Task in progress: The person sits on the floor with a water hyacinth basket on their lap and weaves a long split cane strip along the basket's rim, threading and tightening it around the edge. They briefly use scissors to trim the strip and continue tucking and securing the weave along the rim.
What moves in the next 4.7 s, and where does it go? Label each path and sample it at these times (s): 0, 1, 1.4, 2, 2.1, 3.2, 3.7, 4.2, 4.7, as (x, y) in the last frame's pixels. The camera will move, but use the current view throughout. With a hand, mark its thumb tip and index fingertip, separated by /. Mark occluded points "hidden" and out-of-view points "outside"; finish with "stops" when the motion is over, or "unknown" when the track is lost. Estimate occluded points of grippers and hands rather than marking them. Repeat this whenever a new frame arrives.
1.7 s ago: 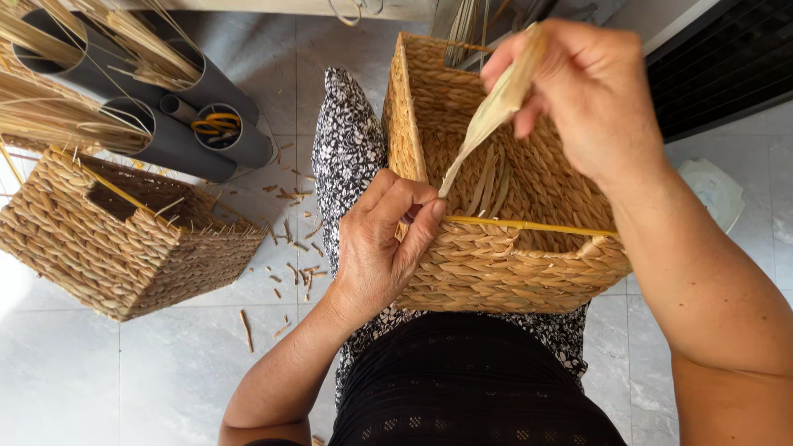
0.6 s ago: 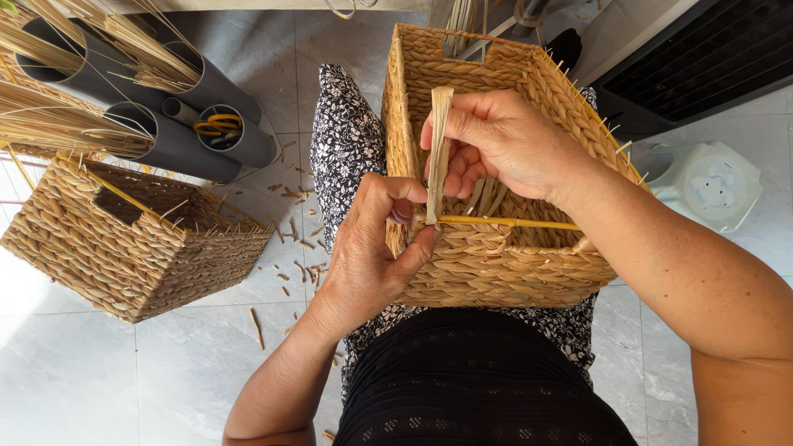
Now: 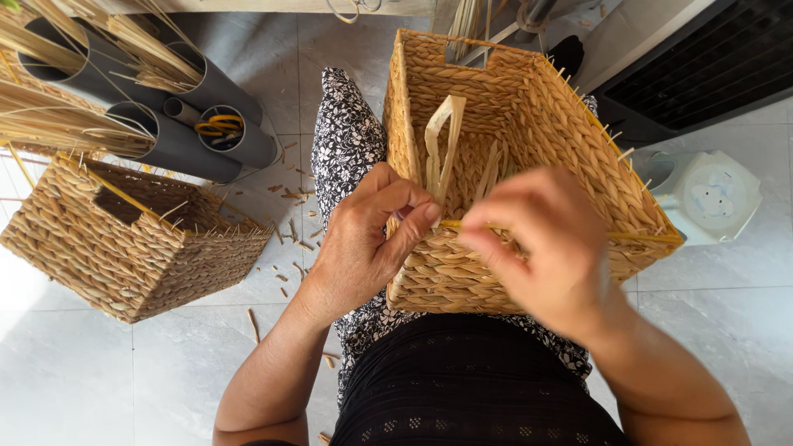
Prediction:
woven water hyacinth basket: (506, 182) (518, 184) (516, 187) (509, 189) (508, 189) (515, 186) (518, 183) (511, 187) (520, 192)
long flat weaving strip: (444, 130) (555, 334) (605, 277) (496, 99) (500, 98) (473, 153) (465, 154) (500, 348) (570, 356)
left hand: (433, 213)/(427, 208) (442, 210)/(426, 205) (440, 231)/(455, 221) (444, 214)/(442, 215) (444, 214)/(442, 214) (458, 234)/(444, 220) (441, 217)/(440, 219) (437, 220)/(435, 220) (458, 239)/(467, 224)
right hand: (457, 223)/(470, 207) (499, 319)/(500, 307) (638, 276)/(613, 266) (522, 42)/(518, 32) (525, 50)/(516, 41) (467, 136)/(449, 157) (466, 247)/(476, 233) (514, 322)/(504, 310) (503, 326)/(500, 311)

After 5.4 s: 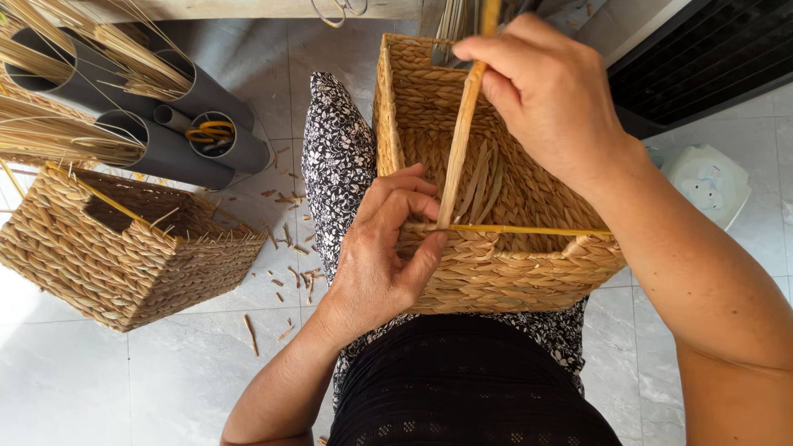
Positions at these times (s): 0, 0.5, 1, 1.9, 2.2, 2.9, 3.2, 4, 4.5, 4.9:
woven water hyacinth basket: (493, 186) (497, 183) (500, 183) (504, 184) (504, 188) (508, 194) (503, 186) stops
long flat weaving strip: (468, 105) (461, 140) (454, 166) (474, 333) (508, 349) (453, 158) (437, 144) (448, 181) (489, 148) (468, 155)
left hand: (440, 234)/(432, 217) (441, 236)/(433, 217) (449, 243)/(441, 205) (447, 217)/(437, 217) (445, 215)/(434, 210) (464, 234)/(455, 224) (453, 214)/(442, 223) (457, 214)/(444, 225) (463, 239)/(449, 219) (455, 240)/(443, 220)
right hand: (471, 63)/(456, 50) (460, 107)/(441, 127) (439, 155)/(428, 174) (546, 419)/(541, 406) (480, 297)/(466, 285) (485, 177)/(473, 153) (477, 228)/(488, 218) (453, 177)/(429, 159) (484, 113)/(472, 129) (464, 131)/(451, 154)

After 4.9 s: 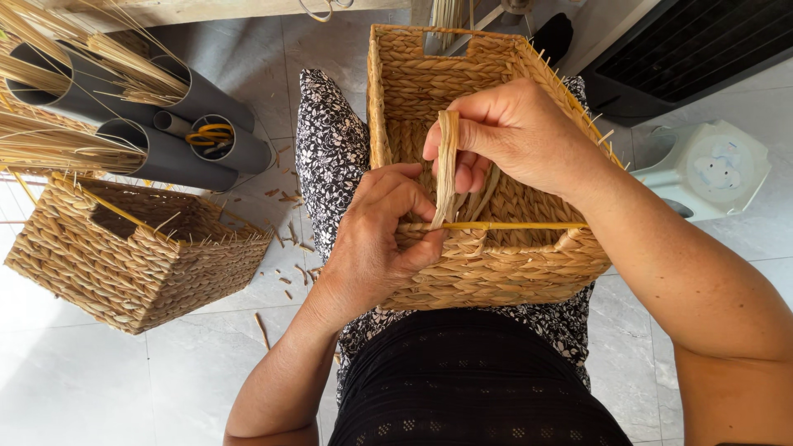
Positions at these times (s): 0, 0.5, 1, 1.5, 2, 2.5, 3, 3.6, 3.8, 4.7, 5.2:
long flat weaving strip: (447, 149) (441, 170) (436, 166) (466, 255) (528, 335) (516, 344) (445, 106) (451, 155) (450, 155) (454, 174) (483, 315)
left hand: (439, 237)/(424, 217) (432, 240)/(422, 219) (435, 214)/(426, 218) (426, 211)/(423, 217) (433, 209)/(425, 209) (439, 235)/(462, 219) (452, 227)/(439, 212) (446, 232)/(433, 207) (447, 231)/(430, 204) (451, 211)/(438, 206) (450, 210)/(434, 212)
right hand: (441, 124)/(431, 148) (437, 150)/(426, 174) (464, 244)/(468, 223) (511, 334)/(519, 331) (482, 290)/(473, 275) (490, 335)/(484, 312) (456, 77)/(431, 53) (448, 125)/(432, 133) (447, 127)/(429, 135) (461, 243)/(471, 231) (504, 288)/(494, 277)

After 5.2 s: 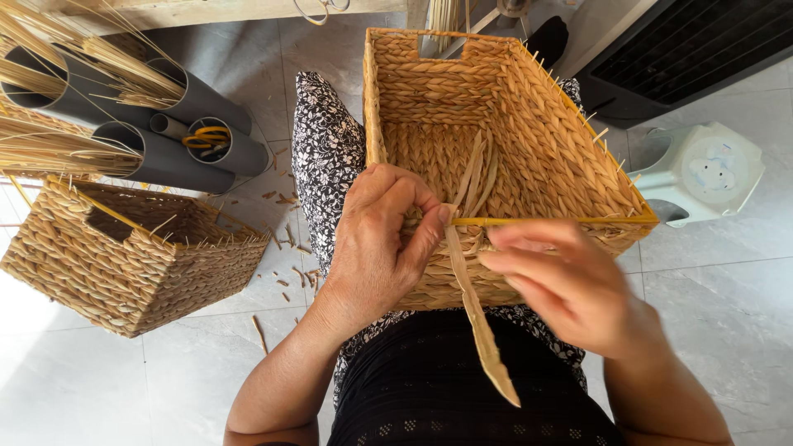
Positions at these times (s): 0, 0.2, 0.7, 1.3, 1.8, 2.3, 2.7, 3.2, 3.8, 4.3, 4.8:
woven water hyacinth basket: (487, 180) (489, 183) (487, 195) (494, 198) (495, 196) (491, 186) (490, 190) (454, 190) (434, 176) (478, 203) (489, 188)
long flat weaving strip: (477, 316) (478, 316) (526, 328) (468, 110) (482, 173) (465, 181) (456, 191) (456, 205) (475, 210) (494, 272) (480, 134)
left hand: (444, 211)/(427, 213) (443, 211)/(425, 210) (443, 241)/(459, 230) (452, 218)/(438, 224) (456, 225)/(443, 222) (456, 239)/(438, 216) (448, 225)/(436, 223) (446, 218)/(434, 214) (461, 211)/(449, 201) (456, 245)/(463, 231) (461, 235)/(451, 209)
right hand: (498, 289)/(488, 278) (467, 282)/(456, 271) (500, 324)/(497, 313) (467, 104)/(455, 55) (495, 150)/(471, 146) (470, 160)/(454, 158) (469, 185)/(456, 147) (478, 245)/(478, 233) (467, 245)/(436, 217) (495, 278)/(483, 258) (485, 118)/(471, 88)

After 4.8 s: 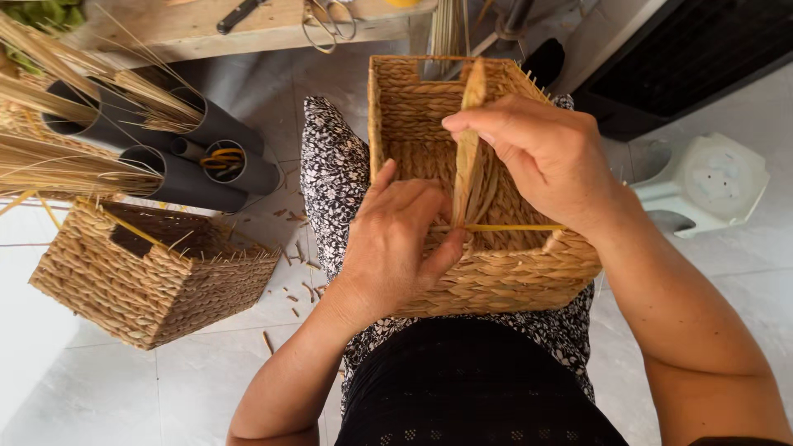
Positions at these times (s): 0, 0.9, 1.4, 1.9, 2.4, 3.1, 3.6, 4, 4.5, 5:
woven water hyacinth basket: (481, 192) (489, 193) (489, 192) (488, 189) (493, 191) (492, 196) stops
long flat weaving strip: (468, 142) (461, 197) (469, 203) (492, 278) (504, 261) (500, 174) (494, 242) (530, 247) (516, 187) (497, 240)
left hand: (456, 236)/(446, 212) (455, 243)/(448, 210) (462, 221)/(448, 218) (463, 220)/(445, 220) (460, 230)/(464, 223) (479, 240)/(483, 221) (478, 231)/(481, 223) (494, 240)/(494, 223) (497, 214)/(473, 222) (501, 217)/(472, 227)
right hand: (473, 128)/(458, 102) (467, 182)/(448, 183) (490, 212)/(488, 186) (515, 320)/(523, 306) (504, 278)/(494, 265) (532, 165)/(530, 156) (504, 261)/(500, 241) (550, 251)/(531, 253) (533, 256)/(531, 221) (502, 260)/(503, 235)

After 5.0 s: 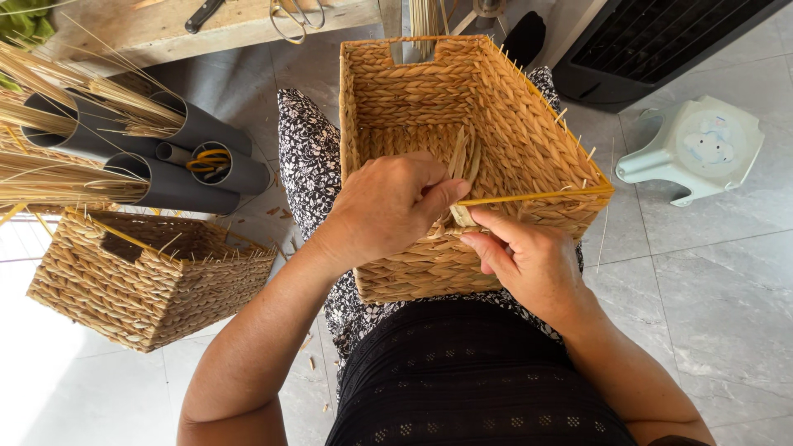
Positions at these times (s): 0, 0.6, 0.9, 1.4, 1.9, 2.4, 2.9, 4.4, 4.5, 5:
woven water hyacinth basket: (456, 172) (454, 172) (457, 171) (458, 171) (455, 171) (455, 173) (453, 173) (446, 123) stops
long flat weaving strip: (462, 216) (493, 174) (486, 169) (493, 220) (495, 175) (486, 216) (495, 186) (489, 236) stops
left hand: (461, 191)/(436, 204) (466, 199)/(453, 194) (469, 193)/(459, 188) (473, 224)/(487, 202) (482, 190)/(468, 171) (472, 208)/(473, 205) (493, 197)/(487, 191) (475, 232)/(481, 215) (474, 232)/(480, 216) (468, 231)/(478, 221)
right hand: (471, 236)/(470, 210) (542, 208)/(512, 207) (501, 238)/(497, 206) (510, 221)/(498, 229) (521, 224)/(510, 212) (496, 228)/(495, 217) (507, 208)/(525, 186) (486, 178)/(478, 177) (479, 175)/(465, 177) (453, 176)/(461, 177)

